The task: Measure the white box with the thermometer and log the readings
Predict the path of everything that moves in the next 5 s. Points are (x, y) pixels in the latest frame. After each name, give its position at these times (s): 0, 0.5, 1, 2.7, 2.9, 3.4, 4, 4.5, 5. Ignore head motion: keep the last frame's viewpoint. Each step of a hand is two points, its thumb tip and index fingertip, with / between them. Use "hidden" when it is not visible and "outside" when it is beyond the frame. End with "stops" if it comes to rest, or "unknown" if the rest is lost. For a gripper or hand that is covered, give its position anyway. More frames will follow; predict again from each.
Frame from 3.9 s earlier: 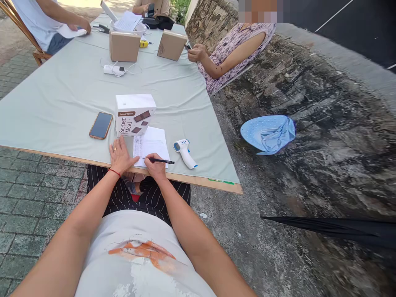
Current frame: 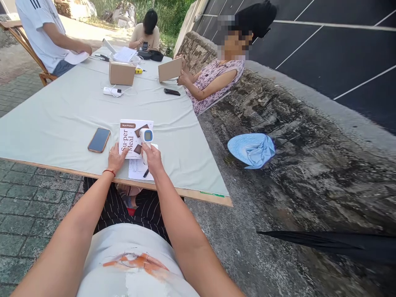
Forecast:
white Super Meal box: (134, 137) (134, 137) (135, 137) hidden (146, 113) stops
white and blue infrared thermometer: hidden (146, 142) (148, 148) (169, 144) stops
black pen: (146, 172) (146, 172) (146, 172) (146, 172) (146, 172) (176, 162) (154, 183) (164, 139) (159, 146)

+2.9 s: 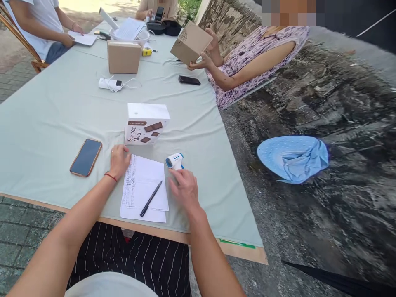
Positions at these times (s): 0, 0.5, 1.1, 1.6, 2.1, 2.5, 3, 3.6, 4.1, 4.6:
black pen: (151, 199) (184, 193) (153, 217) (170, 160) (164, 164) (162, 164) stops
left hand: (129, 152)/(128, 148) (141, 175)/(144, 164) (139, 167)/(144, 162) (139, 172)/(138, 157) (135, 160)/(136, 161) (135, 162)/(136, 161) (135, 163)/(137, 161) (135, 163)/(137, 161) (135, 163)/(137, 161) (130, 161)/(135, 158)
right hand: (169, 177)/(168, 170) (165, 180)/(165, 181) (138, 216)/(141, 203) (156, 153)/(149, 156) (147, 159)/(147, 159) (144, 160)/(144, 162) stops

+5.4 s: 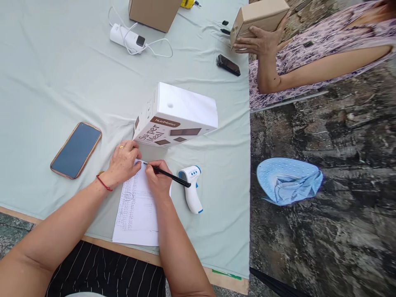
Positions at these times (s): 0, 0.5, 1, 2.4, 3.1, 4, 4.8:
black pen: (168, 174) (169, 175) (168, 175) (170, 175) (170, 174) (176, 178) (142, 186)
left hand: (136, 161)/(139, 161) (137, 160)/(138, 161) (136, 160)/(138, 161) (137, 160)/(138, 162) (136, 160)/(138, 162) (137, 160)/(139, 163) (128, 151)/(132, 143)
right hand: (149, 166)/(148, 168) (150, 166)/(149, 167) (149, 165)/(148, 167) (150, 166)/(149, 167) (151, 166)/(150, 168) (156, 165)/(156, 167) (158, 188)/(155, 175)

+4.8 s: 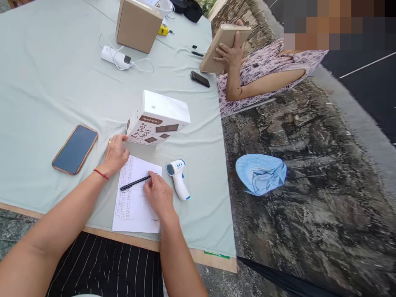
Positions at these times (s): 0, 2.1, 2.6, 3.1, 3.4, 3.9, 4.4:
white Super Meal box: (157, 120) hidden hidden hidden (158, 108) stops
white and blue infrared thermometer: (178, 177) (173, 150) (185, 150) (178, 149) (177, 158) stops
black pen: (137, 181) (141, 178) (141, 178) (141, 178) (141, 178) (141, 182) (196, 174)
right hand: (151, 182)/(148, 172) (171, 154)/(160, 152) (182, 152)/(172, 151) (170, 155)/(171, 157) (170, 164)/(178, 161) (157, 181)/(148, 180) (178, 162)/(180, 163)

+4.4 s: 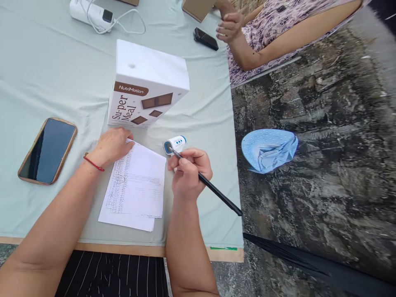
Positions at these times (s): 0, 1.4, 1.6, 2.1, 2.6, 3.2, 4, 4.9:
black pen: (206, 181) (166, 145) (163, 141) (162, 142) stops
left hand: (128, 143)/(131, 142) (126, 137)/(128, 137) (126, 137)/(127, 135) (126, 139)/(128, 140) stops
right hand: (178, 157)/(180, 158) (144, 142)/(144, 145) stops

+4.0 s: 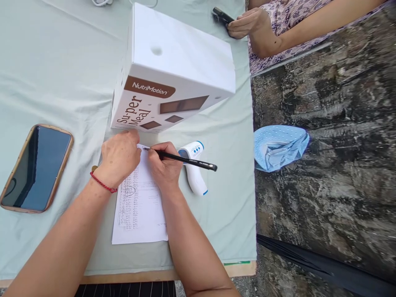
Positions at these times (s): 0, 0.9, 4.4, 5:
white Super Meal box: (170, 76) (170, 76) (170, 75) (156, 59)
white and blue infrared thermometer: (194, 167) (194, 167) (208, 154) (219, 140)
black pen: (182, 159) (183, 160) (131, 195) (131, 195)
left hand: (133, 149)/(135, 145) (134, 149)/(136, 145) (132, 108)/(112, 81) (126, 98)/(110, 69)
right hand: (152, 151)/(151, 153) (153, 152)/(153, 154) (170, 156)/(163, 146) (179, 147)/(177, 146)

